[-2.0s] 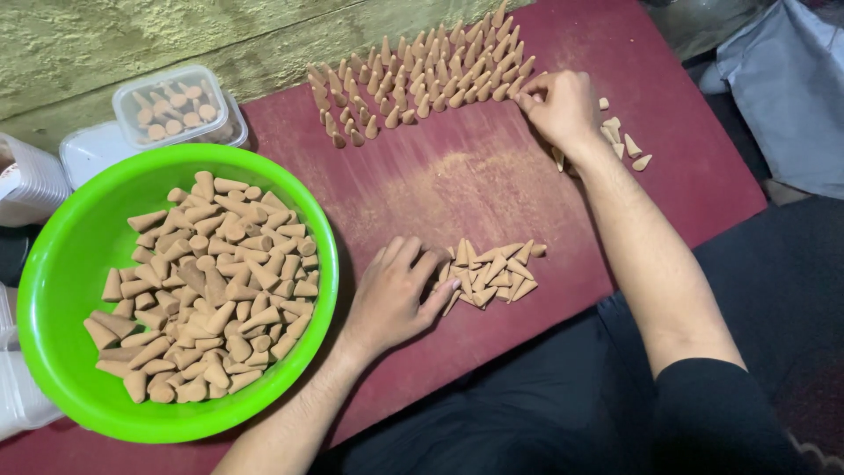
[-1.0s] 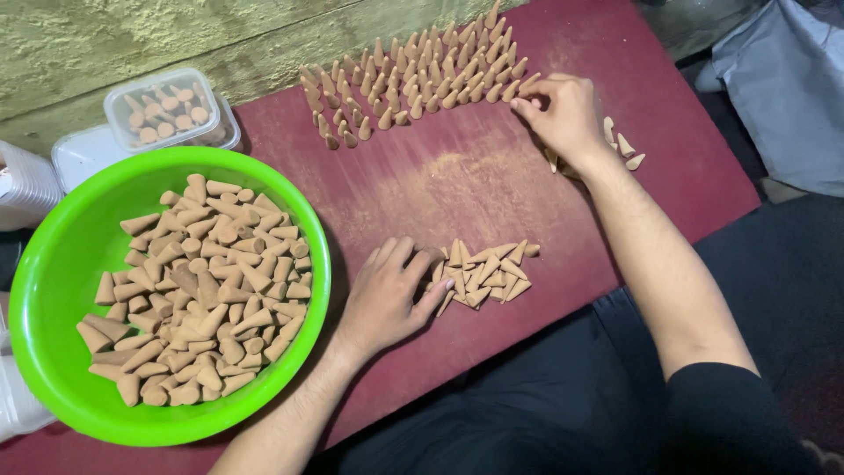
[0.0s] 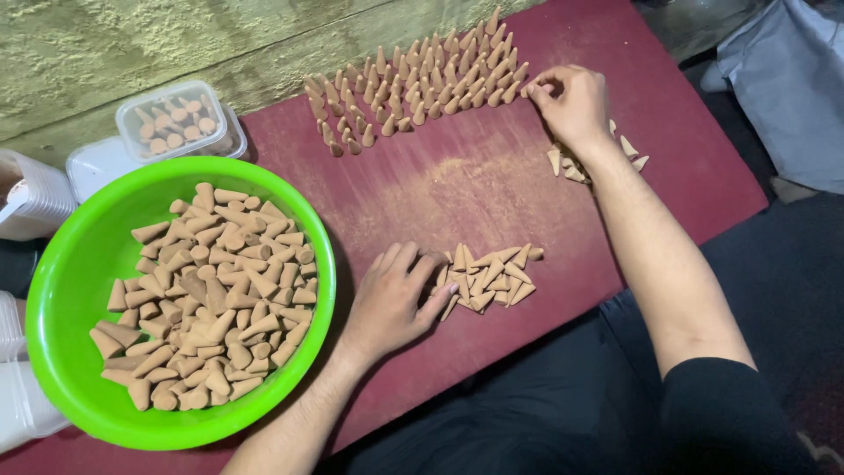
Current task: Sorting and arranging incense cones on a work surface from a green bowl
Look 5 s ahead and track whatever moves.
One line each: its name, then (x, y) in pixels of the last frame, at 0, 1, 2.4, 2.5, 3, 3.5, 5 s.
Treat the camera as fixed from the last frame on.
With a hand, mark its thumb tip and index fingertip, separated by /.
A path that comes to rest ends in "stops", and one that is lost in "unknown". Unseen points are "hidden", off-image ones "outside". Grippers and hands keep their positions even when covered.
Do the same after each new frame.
tan incense cone: (521, 257) (523, 253) (534, 96) stops
tan incense cone: (535, 253) (535, 253) (535, 253) (535, 253) (535, 253) (547, 246) (520, 104)
right hand: (529, 87)/(533, 85) (523, 266)/(505, 240) (528, 99)/(536, 74) (526, 100)/(535, 74) (539, 99)/(546, 74) (547, 262)/(550, 245) (517, 225)/(503, 208)

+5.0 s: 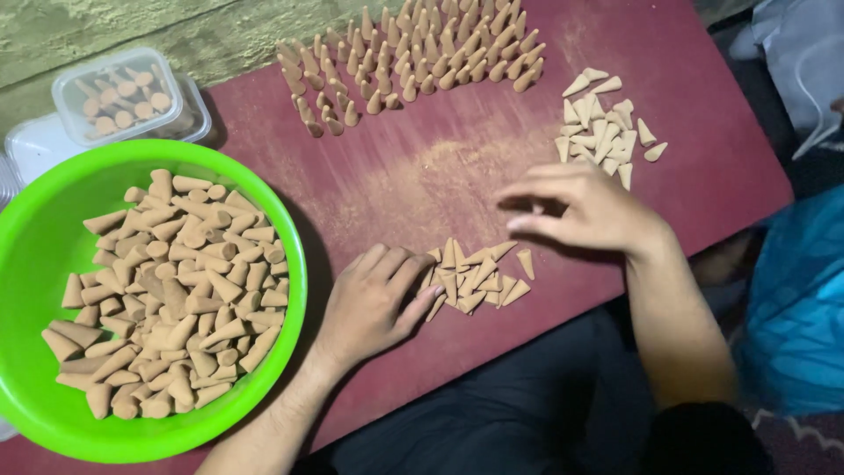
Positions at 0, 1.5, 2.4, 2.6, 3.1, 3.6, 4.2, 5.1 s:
tan incense cone: (501, 249) (501, 87) stops
tan incense cone: hidden (498, 249) (491, 224) (487, 155) (475, 87) (475, 85) (459, 99) (492, 89)
right hand: (510, 224)/(496, 204) (493, 83)/(500, 80) (501, 234)/(501, 226) (492, 168)/(514, 156) (486, 84)/(478, 82) (484, 84)/(480, 68) (463, 123)/(467, 98) (499, 63)/(507, 51)

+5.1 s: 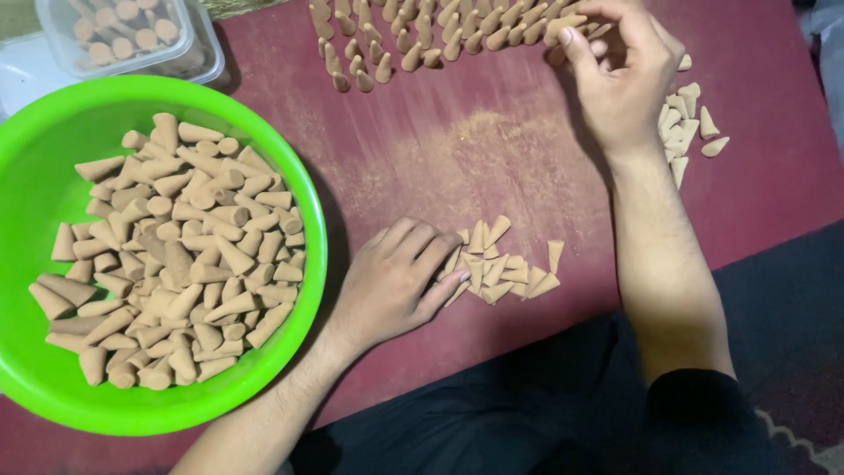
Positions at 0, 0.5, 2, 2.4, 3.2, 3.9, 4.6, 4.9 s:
tan incense cone: (557, 54) (538, 47) stops
tan incense cone: (497, 230) (497, 230) (498, 219) (525, 72) (517, 49) stops
right hand: (565, 24)/(580, 9) (538, 33)/(549, 33) (501, 232)/(483, 219) (516, 81)/(525, 70) (523, 45)/(523, 41) (527, 38)/(524, 33) (494, 237)/(472, 225) (494, 233)/(482, 228)

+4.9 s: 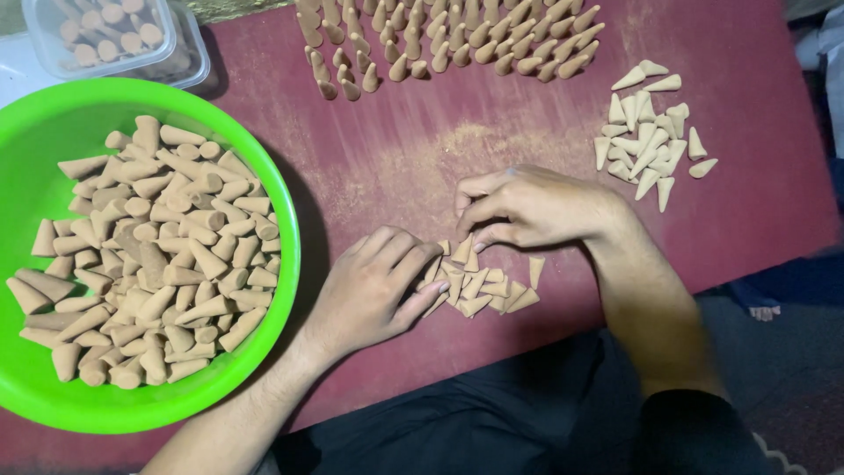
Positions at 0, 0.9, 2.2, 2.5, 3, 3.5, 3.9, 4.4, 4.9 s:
tan incense cone: (463, 249) (480, 72) (481, 71) (481, 71) (481, 71) hidden hidden hidden hidden
tan incense cone: (472, 259) (472, 259) (472, 259) (465, 257) (464, 239) (463, 95) (457, 78) stops
tan incense cone: hidden (442, 248) (442, 248) (442, 248) (442, 248) (442, 248) (442, 248) (442, 248) (442, 171)
left hand: (441, 283)/(439, 250) (442, 283)/(435, 253) (439, 285)/(435, 253) (440, 283)/(436, 251) (431, 272)/(429, 241) (430, 267)/(424, 246) (427, 268)/(415, 254) (420, 262)/(409, 256) (385, 238)/(387, 236)
right hand: (471, 249)/(460, 243) (490, 69)/(490, 66) (473, 236)/(465, 235) (464, 251)/(455, 248) (469, 235)/(458, 234) (472, 91)/(471, 80) (458, 74)/(459, 66) (441, 173)/(437, 169) (446, 264)/(426, 248)

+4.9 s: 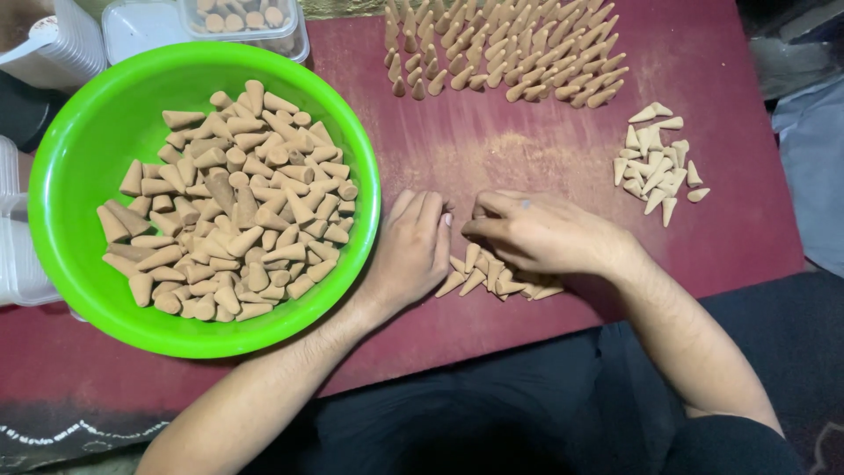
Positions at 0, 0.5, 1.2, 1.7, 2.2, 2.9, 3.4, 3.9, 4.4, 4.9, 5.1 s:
tan incense cone: (490, 170) (500, 97) (495, 92) (495, 92) (495, 92) (495, 92) (495, 92) hidden hidden hidden hidden
tan incense cone: hidden hidden hidden (507, 256) (495, 129) (477, 94) stops
tan incense cone: hidden hidden hidden hidden (492, 224) (492, 224) (486, 229) (474, 116) (461, 97) stops
left hand: (447, 216)/(448, 214) (452, 224)/(447, 218) (454, 225)/(451, 217) (460, 229)/(452, 219) (458, 229)/(453, 221) (459, 231)/(451, 225) (459, 228)/(452, 217) (456, 225)/(448, 221) (456, 225)/(450, 216) (442, 216)/(437, 218) (440, 218)/(433, 221)
right hand: (494, 246)/(476, 232) (502, 94)/(514, 85) (502, 135)/(500, 121) (544, 274)/(522, 260) (501, 134)/(507, 120) (487, 90)/(496, 85) (492, 252)/(490, 238) (480, 123)/(481, 110) (453, 98)/(454, 91) (481, 256)/(466, 251) (479, 269)/(465, 266)

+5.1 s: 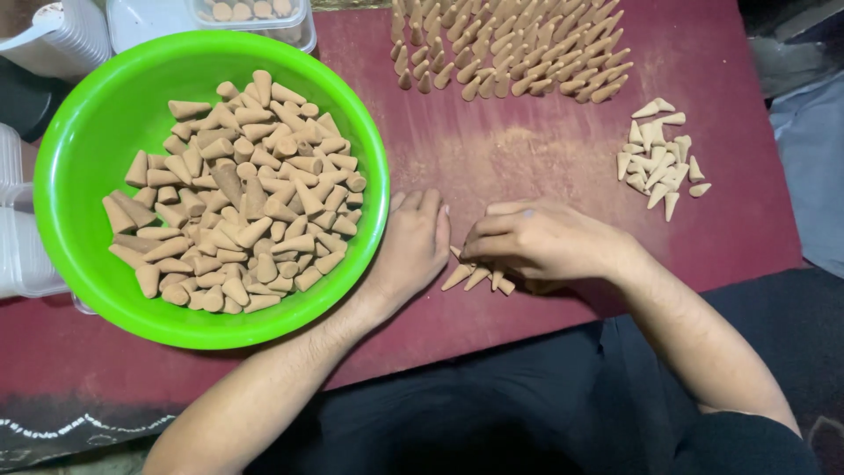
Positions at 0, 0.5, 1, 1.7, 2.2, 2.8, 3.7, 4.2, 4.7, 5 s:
tan incense cone: (467, 251) (468, 193) (449, 94) stops
tan incense cone: (456, 276) (456, 276) (456, 276) (456, 276) (449, 286) (464, 95) (432, 96) stops
tan incense cone: (456, 252) (456, 252) (456, 252) (456, 252) (456, 252) (456, 252) (456, 252) (456, 252) (466, 222) (475, 157)
left hand: (445, 211)/(438, 214) (435, 216)/(429, 214) (435, 213)/(425, 226) (438, 222)/(425, 216) (436, 214)/(427, 210) (444, 219)/(430, 225) (449, 224)/(429, 226) (456, 250)/(455, 236) (452, 218)/(452, 214) (449, 161)/(452, 146)
right hand: (485, 262)/(471, 258) (485, 191)/(478, 185) (447, 94)/(454, 79) (468, 211)/(465, 203) (462, 282)/(463, 276) (471, 102)/(459, 75) (427, 95)/(429, 85) (481, 258)/(478, 236) (498, 256)/(497, 250) (511, 249)/(510, 239)

